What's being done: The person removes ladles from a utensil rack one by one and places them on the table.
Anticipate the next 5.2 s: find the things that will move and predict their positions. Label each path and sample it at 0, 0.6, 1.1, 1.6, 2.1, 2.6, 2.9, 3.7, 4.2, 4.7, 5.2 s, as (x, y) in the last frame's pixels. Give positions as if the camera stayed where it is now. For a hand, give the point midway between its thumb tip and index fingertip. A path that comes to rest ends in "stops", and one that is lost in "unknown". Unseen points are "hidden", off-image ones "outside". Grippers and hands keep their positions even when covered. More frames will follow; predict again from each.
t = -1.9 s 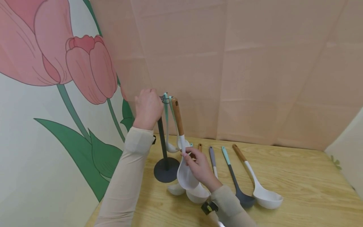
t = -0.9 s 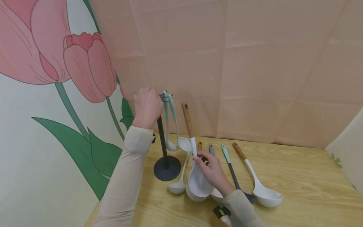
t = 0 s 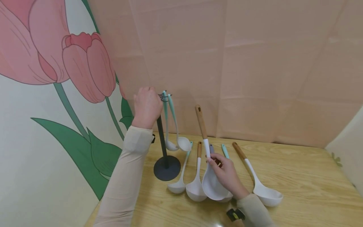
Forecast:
large white ladle with wooden handle: (208, 153) (216, 154) (223, 155) (243, 152) (263, 152) (272, 156) (276, 158) (278, 166) (277, 170) stops
right hand: (214, 159) (222, 160) (231, 162) (249, 157) (269, 154) (279, 159) (283, 161) (286, 167) (286, 171) (284, 173) (283, 170)

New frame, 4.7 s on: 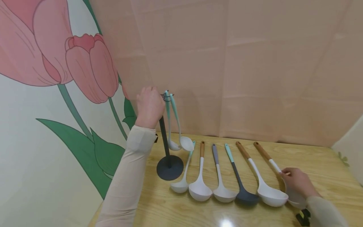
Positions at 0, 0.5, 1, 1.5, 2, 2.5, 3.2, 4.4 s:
white ladle with teal handle: (179, 124) (179, 124) (179, 124) (179, 124) (179, 124) (179, 124) (170, 133) (174, 140)
right hand: (288, 173) (287, 170) (274, 164) (247, 161) (215, 157) (190, 148) (181, 146) (182, 154)

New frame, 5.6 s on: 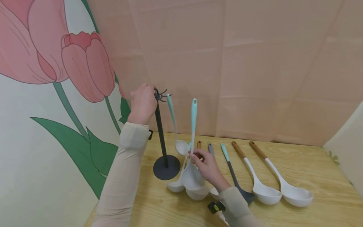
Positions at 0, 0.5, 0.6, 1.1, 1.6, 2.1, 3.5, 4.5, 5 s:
white ladle with teal handle: (193, 142) (201, 144) (202, 146) (211, 150) (218, 153) (229, 155) (303, 154) (295, 174) (293, 180)
right hand: (197, 154) (205, 157) (207, 157) (215, 161) (223, 165) (236, 165) (312, 160) (307, 180) (304, 184)

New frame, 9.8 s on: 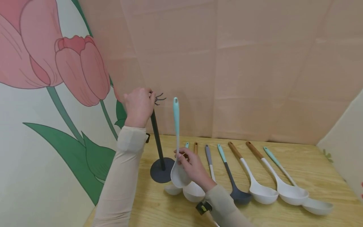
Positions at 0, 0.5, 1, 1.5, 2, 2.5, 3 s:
white ladle with teal handle: (178, 141) (190, 141) (197, 146) (211, 149) (228, 153) (243, 156) (276, 154)
right hand: (182, 153) (194, 153) (202, 158) (217, 161) (235, 165) (252, 168) (286, 165)

